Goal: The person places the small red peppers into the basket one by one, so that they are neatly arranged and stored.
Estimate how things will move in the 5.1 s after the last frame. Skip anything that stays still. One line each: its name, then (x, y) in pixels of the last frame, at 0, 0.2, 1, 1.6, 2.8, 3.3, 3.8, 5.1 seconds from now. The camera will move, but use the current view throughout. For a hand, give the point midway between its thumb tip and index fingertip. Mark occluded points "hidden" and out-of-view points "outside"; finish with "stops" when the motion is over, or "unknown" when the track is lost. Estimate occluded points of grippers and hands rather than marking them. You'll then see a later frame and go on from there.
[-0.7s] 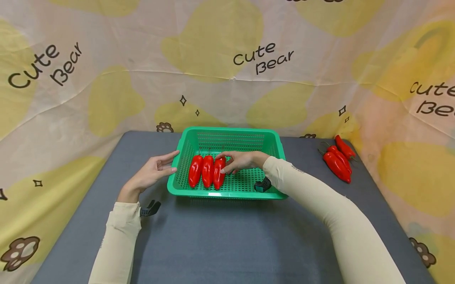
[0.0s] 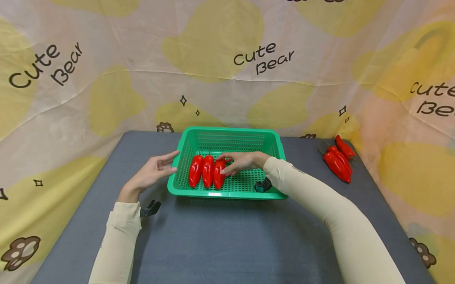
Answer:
right hand: (216, 167) (216, 167) (229, 149) (251, 139) (295, 142) (310, 145) (325, 147) (332, 154)

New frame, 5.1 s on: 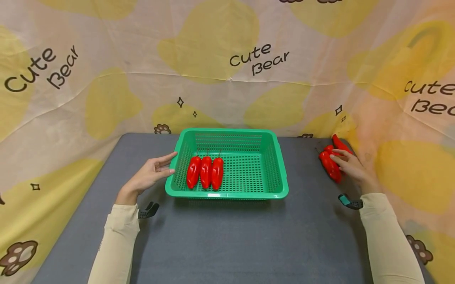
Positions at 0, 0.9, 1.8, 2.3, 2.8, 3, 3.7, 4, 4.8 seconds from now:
small red pepper: (330, 166) (323, 166) (322, 168) (319, 165) (315, 158) (312, 155) (301, 149) (295, 148) (276, 149)
right hand: (329, 153) (317, 164) (316, 165) (316, 161) (313, 153) (311, 151) (300, 145) (293, 143) (275, 145)

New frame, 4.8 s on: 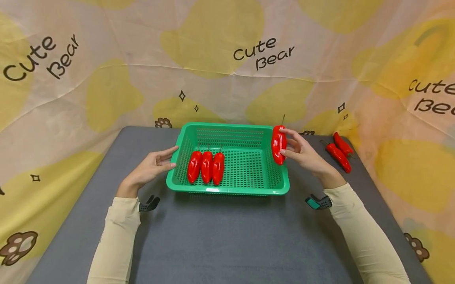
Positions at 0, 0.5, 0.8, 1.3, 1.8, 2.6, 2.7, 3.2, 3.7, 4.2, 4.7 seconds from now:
small red pepper: (279, 145) (266, 148) (257, 151) (245, 148) (235, 133) (232, 155) (232, 156) (231, 165) (228, 168) stops
right hand: (278, 141) (264, 144) (256, 145) (243, 141) (233, 126) (226, 149) (227, 150) (225, 157) stops

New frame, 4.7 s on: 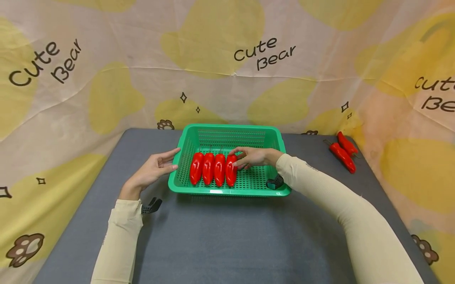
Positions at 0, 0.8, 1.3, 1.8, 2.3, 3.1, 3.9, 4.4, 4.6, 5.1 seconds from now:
right hand: (228, 161) (231, 159) (235, 151) (245, 139) (278, 131) (329, 130) (339, 144) (338, 150) (335, 151) (331, 156)

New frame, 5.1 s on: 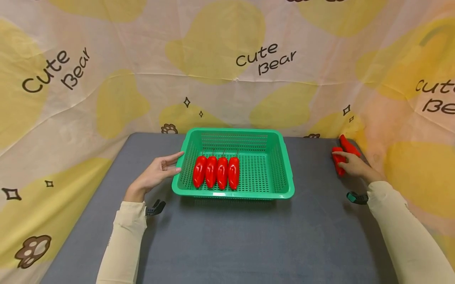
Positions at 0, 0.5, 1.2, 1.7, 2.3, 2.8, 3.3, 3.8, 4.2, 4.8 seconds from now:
small red pepper: (339, 162) (340, 163) (329, 160) (319, 151) (302, 147) (290, 150) (277, 152) (267, 154) (259, 158) (249, 164)
right hand: (334, 159) (335, 159) (326, 155) (318, 146) (302, 142) (290, 147) (276, 147) (266, 149) (257, 154) (246, 158)

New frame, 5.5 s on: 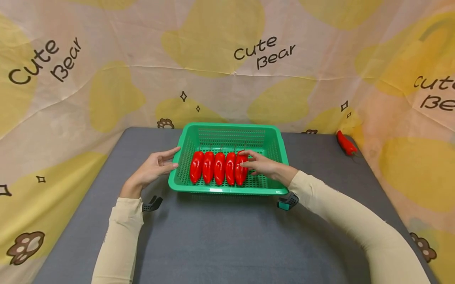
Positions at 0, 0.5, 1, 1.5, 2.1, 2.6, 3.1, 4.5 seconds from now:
right hand: (236, 159) (236, 162) (236, 164) (237, 164) (251, 145) (279, 132) (307, 129) (344, 131)

